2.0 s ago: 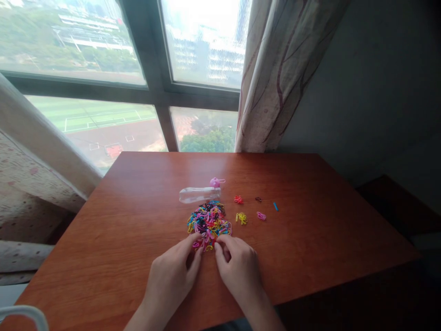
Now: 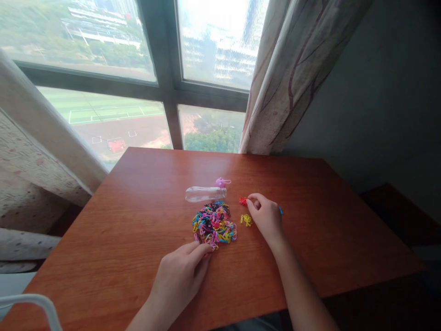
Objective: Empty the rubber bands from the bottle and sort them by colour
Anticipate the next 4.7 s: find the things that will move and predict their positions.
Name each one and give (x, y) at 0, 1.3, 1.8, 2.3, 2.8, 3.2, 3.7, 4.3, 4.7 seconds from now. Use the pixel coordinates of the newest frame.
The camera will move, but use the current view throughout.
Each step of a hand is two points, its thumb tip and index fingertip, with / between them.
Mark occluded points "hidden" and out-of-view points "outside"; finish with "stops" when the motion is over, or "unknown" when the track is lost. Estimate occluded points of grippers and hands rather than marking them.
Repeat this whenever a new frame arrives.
yellow rubber band: hidden (231, 236) (239, 235) (245, 219) hidden hidden hidden hidden hidden
blue rubber band: hidden hidden (228, 241) (228, 241) (228, 241) (229, 241) (231, 244) (276, 213) (281, 209)
right hand: (249, 200)/(248, 201) (238, 244)/(233, 242) (246, 239)/(243, 243) (250, 223)/(247, 223) (236, 246)/(234, 246) (238, 245)/(233, 247) (239, 247)/(236, 251) (281, 216)/(279, 218) (285, 214)/(284, 213)

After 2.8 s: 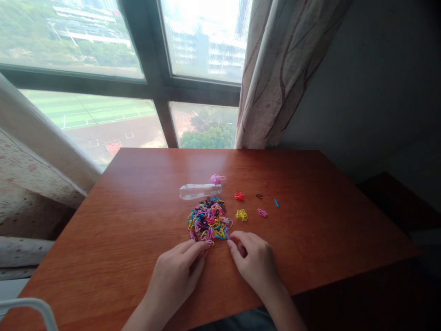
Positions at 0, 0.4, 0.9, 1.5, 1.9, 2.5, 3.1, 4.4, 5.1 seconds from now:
blue rubber band: (225, 237) (226, 237) (227, 239) (272, 207) (278, 203) stops
pink rubber band: hidden hidden hidden hidden hidden (206, 238) (208, 238) (257, 216) (257, 216)
left hand: (202, 253)/(209, 249) (202, 253)/(209, 249) (202, 254)/(209, 249) (203, 254)/(210, 248) (200, 252)/(207, 247) (201, 248)/(205, 244) (203, 246)/(207, 243) (223, 225)/(227, 228) (207, 254)/(214, 253)
right hand: (233, 242)/(231, 241) (235, 240)/(230, 242) (236, 242)/(232, 246) (277, 210)/(276, 211) (281, 207)/(280, 206) (246, 230)/(241, 229) (240, 237)/(235, 237) (238, 240)/(233, 244) (223, 251)/(224, 257)

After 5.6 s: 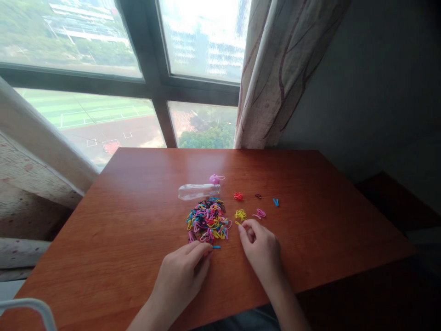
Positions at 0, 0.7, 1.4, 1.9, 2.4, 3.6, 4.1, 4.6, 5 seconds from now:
purple rubber band: (227, 234) (227, 234) (226, 232) (229, 232) (257, 215) hidden hidden hidden hidden
left hand: (205, 254)/(212, 255) (206, 254)/(212, 255) (205, 254)/(214, 249) (202, 251)/(211, 246) (202, 251)/(210, 246) (201, 250)/(209, 244) (195, 250)/(197, 240) (194, 250)/(197, 244) (194, 246)/(195, 242)
right hand: (241, 227)/(242, 233) (241, 231)/(239, 234) (231, 242)/(230, 244) (234, 239)/(232, 244) (261, 220)/(259, 221) (254, 228)/(248, 223) (246, 234)/(238, 231) stops

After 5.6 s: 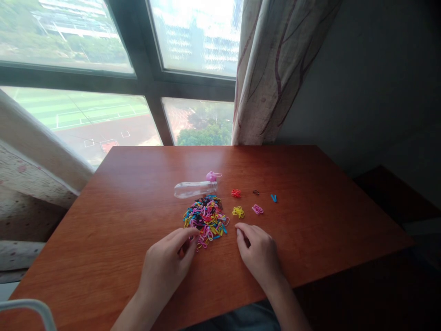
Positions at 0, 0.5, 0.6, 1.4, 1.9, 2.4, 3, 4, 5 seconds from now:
pale pink rubber band: (198, 234) (244, 210) (254, 208) hidden hidden hidden hidden hidden hidden
blue rubber band: (225, 230) (225, 230) (225, 230) (225, 230) (224, 230) (230, 227) (275, 199) hidden hidden
left hand: (193, 241)/(199, 237) (239, 209)/(243, 212) (247, 205)/(251, 207) (221, 220)/(224, 218) (200, 249)/(208, 247) (200, 250)/(208, 247) (199, 250)/(208, 248) (200, 249)/(208, 247) (205, 241)/(210, 238)
right hand: (241, 231)/(234, 230) (240, 233)/(234, 234) (241, 233)/(235, 234) (239, 233)/(232, 231) (230, 234)/(227, 236) (238, 230)/(234, 231) (280, 199)/(278, 200) (255, 217)/(250, 217) (234, 234)/(228, 237)

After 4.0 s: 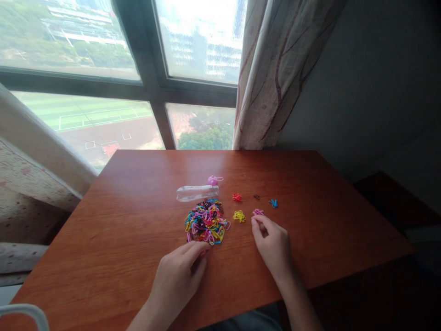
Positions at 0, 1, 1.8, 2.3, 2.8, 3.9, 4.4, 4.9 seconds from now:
blue rubber band: (218, 243) (218, 243) hidden hidden (220, 242) (227, 236) (218, 246) (220, 247)
pink rubber band: (212, 239) (211, 237) (254, 214) (255, 213) hidden hidden hidden hidden
yellow rubber band: hidden hidden hidden hidden hidden (222, 236) (213, 245) (208, 248)
left hand: (201, 253)/(210, 251) (207, 245)/(212, 242) (248, 216)/(251, 219) (251, 213)/(254, 214) (215, 242)/(220, 242) (202, 258)/(209, 258) (207, 258)/(209, 244) (201, 256)/(208, 252)
right hand: (256, 222)/(251, 222) (235, 238)/(230, 241) (236, 242)/(233, 249) (235, 241)/(231, 246) (230, 246)/(224, 246) (234, 242)/(231, 244) (226, 250)/(223, 252) (231, 248)/(227, 252)

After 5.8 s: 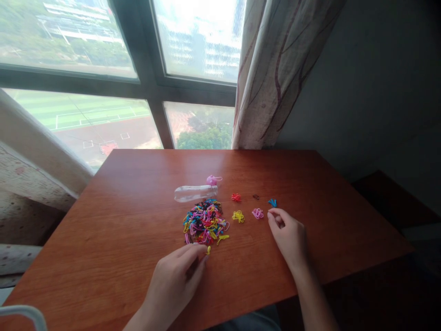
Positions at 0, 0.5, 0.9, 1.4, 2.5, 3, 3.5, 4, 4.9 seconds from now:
yellow rubber band: (209, 250) (239, 214) (241, 215) hidden hidden hidden hidden hidden hidden
yellow rubber band: (224, 237) (224, 237) (224, 237) (224, 237) (219, 239) (219, 240) (220, 241) (238, 220) hidden
yellow rubber band: hidden hidden hidden hidden (213, 244) (213, 244) (213, 244) (213, 244) (212, 256)
left hand: (202, 256)/(207, 255) (233, 217)/(230, 222) (238, 218)/(233, 220) (218, 234)/(220, 236) (202, 257)/(208, 252) (203, 257)/(207, 254) (210, 255)/(214, 254) (208, 260)/(214, 259) (192, 256)/(197, 251)
right hand: (270, 215)/(268, 215) (243, 240)/(236, 240) (242, 240)/(236, 241) (240, 240)/(235, 240) (229, 241)/(226, 245) (229, 242)/(227, 247) (230, 242)/(228, 247) (243, 223)/(240, 226) (219, 263)/(219, 263)

